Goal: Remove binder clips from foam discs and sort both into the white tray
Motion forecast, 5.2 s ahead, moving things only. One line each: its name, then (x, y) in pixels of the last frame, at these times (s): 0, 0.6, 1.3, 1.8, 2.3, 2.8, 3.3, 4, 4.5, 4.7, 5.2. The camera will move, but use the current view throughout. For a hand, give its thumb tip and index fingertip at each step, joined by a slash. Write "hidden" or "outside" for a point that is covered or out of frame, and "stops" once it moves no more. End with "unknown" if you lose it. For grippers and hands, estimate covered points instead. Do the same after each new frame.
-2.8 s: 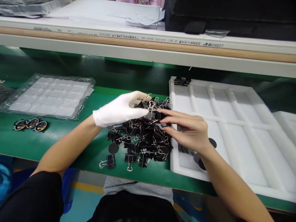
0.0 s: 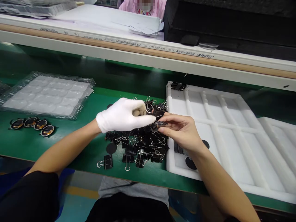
dark round disc on a watch case: (160, 125) (171, 111) (167, 114) (176, 111) (166, 114) (164, 111) (165, 113) (178, 106) (170, 121) (172, 120) (173, 108)
black binder clip: (152, 116) (154, 108) (163, 106) (171, 102) hidden hidden hidden (190, 102) (179, 117) (179, 123) (188, 112)
black binder clip: hidden hidden hidden hidden hidden hidden hidden hidden (166, 111) (166, 106) (165, 94)
left hand: (150, 118)/(140, 117) (145, 112)/(137, 116) (157, 77)/(163, 94) (183, 60)/(183, 79) (174, 76)/(173, 79) (176, 69)/(176, 71) (181, 76)/(178, 78) (152, 120)/(140, 121) (173, 82)/(169, 95) (198, 82)/(173, 101) (167, 49)/(167, 80)
right hand: (157, 130)/(159, 122) (169, 112)/(168, 110) (165, 117)/(168, 113) (174, 115)/(178, 112) (162, 117)/(163, 111) (162, 113)/(160, 107) (161, 114)/(165, 103) (182, 103)/(180, 99) (163, 124)/(165, 114) (163, 122)/(166, 114) (173, 113)/(180, 108)

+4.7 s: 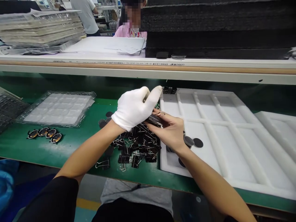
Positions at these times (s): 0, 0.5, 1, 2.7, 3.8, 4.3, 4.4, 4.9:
dark round disc on a watch case: (153, 120) (154, 110) (159, 107) (172, 91) hidden hidden hidden hidden
black binder clip: (159, 121) (167, 112) (169, 113) (179, 91) hidden hidden hidden hidden
black binder clip: (146, 108) (147, 99) (151, 101) (166, 92) hidden hidden hidden hidden
round black watch case with orange inside: (56, 138) (56, 138) (56, 138) (56, 138) (56, 140) (74, 139) (76, 139) (136, 127)
left hand: (162, 88)/(151, 104) (140, 66)/(147, 88) (137, 75)/(145, 92) (116, 107)/(121, 103) (63, 143)/(64, 138) (82, 141)/(76, 136) (83, 139)/(79, 136) (135, 123)/(138, 117)
right hand: (146, 122)/(147, 115) (153, 114)/(162, 110) (156, 112)/(171, 117) (176, 93)/(175, 88) unknown

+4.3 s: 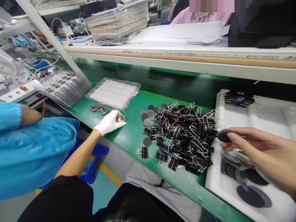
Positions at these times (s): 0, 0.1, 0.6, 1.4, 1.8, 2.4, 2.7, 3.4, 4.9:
round black watch case with orange inside: (121, 119) (122, 120) (195, 127) (215, 126) (204, 126) (204, 130) (223, 124) (249, 120) (216, 138)
dark round foam disc: hidden (216, 135) (217, 133) (219, 125) (206, 126) (205, 129) (224, 122) (251, 119) (218, 137)
black binder clip: hidden hidden hidden hidden (193, 111) (198, 120) (200, 117) (239, 127) hidden
left hand: (125, 123)/(121, 117) (126, 122)/(123, 117) (196, 123)/(197, 117) (198, 126)/(184, 120) (193, 109)/(177, 115) (190, 127)/(173, 121) (193, 124)/(173, 120) (185, 102)/(169, 109) (191, 129)/(172, 123)

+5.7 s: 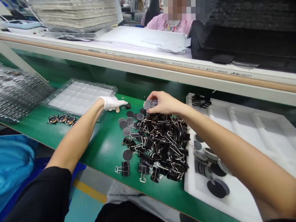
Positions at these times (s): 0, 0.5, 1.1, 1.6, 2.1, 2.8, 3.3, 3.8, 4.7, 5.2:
round black watch case with orange inside: (148, 105) (135, 105) (134, 106) (134, 106) (133, 106) (133, 106) (134, 104) (211, 102) hidden hidden
dark round foam disc: (148, 105) (135, 105) (134, 106) (134, 106) (133, 106) (133, 106) (134, 104) (212, 101) hidden hidden
black binder clip: (154, 104) (140, 102) (139, 104) (140, 104) (138, 105) (137, 105) (140, 104) (223, 104) (209, 108) hidden
black binder clip: (141, 114) (130, 108) (130, 108) (131, 108) (131, 108) (130, 108) (131, 105) (203, 100) (198, 105) hidden
right hand: (149, 112)/(148, 104) (137, 110)/(133, 104) (134, 110)/(131, 105) (135, 110)/(131, 104) (132, 110)/(129, 105) (132, 111)/(130, 106) (130, 100)/(135, 107) (214, 104)/(213, 101) (210, 112)/(213, 110) unknown

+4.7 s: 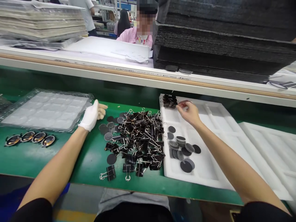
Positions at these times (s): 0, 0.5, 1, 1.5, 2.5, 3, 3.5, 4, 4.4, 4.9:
round black watch case with orange inside: (48, 141) (45, 145) (82, 136) (154, 142) (158, 132) (151, 128) (161, 120) (161, 122) (159, 123) (141, 106)
dark round foam disc: hidden hidden hidden (155, 141) (159, 131) (151, 127) (162, 120) (161, 121) (159, 122) (141, 106)
black binder clip: hidden hidden hidden hidden (148, 117) (142, 121) (150, 122) (151, 121) (152, 123) (132, 106)
left hand: (96, 98)/(105, 108) (37, 149)/(33, 143) (81, 142)/(77, 141) (150, 147)/(146, 148) (145, 110)/(141, 114) (148, 120)/(134, 127) (149, 122)/(141, 124) (148, 125)/(144, 120) (150, 126)/(144, 122) (131, 96)/(128, 111)

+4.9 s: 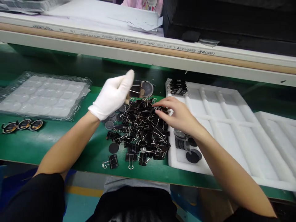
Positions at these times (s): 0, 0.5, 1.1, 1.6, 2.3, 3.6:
round black watch case with orange inside: (146, 90) (135, 129) (151, 131) (147, 138) (148, 110) hidden
dark round foam disc: (147, 89) (135, 129) (151, 130) (147, 138) (148, 109) hidden
black binder clip: (136, 89) (131, 122) (146, 123) (143, 128) (140, 106) hidden
black binder clip: hidden (145, 105) (157, 110) (158, 114) (160, 111) (162, 112)
left hand: (135, 75)/(130, 96) (143, 110)/(141, 109) (150, 110)/(147, 114) (155, 117)/(140, 120) (146, 90)/(140, 98) (155, 108)/(153, 105)
right hand: (156, 110)/(152, 106) (148, 102)/(144, 104) (161, 100)/(158, 109) (158, 107)/(155, 102) (157, 120)/(159, 110) (162, 117)/(159, 107)

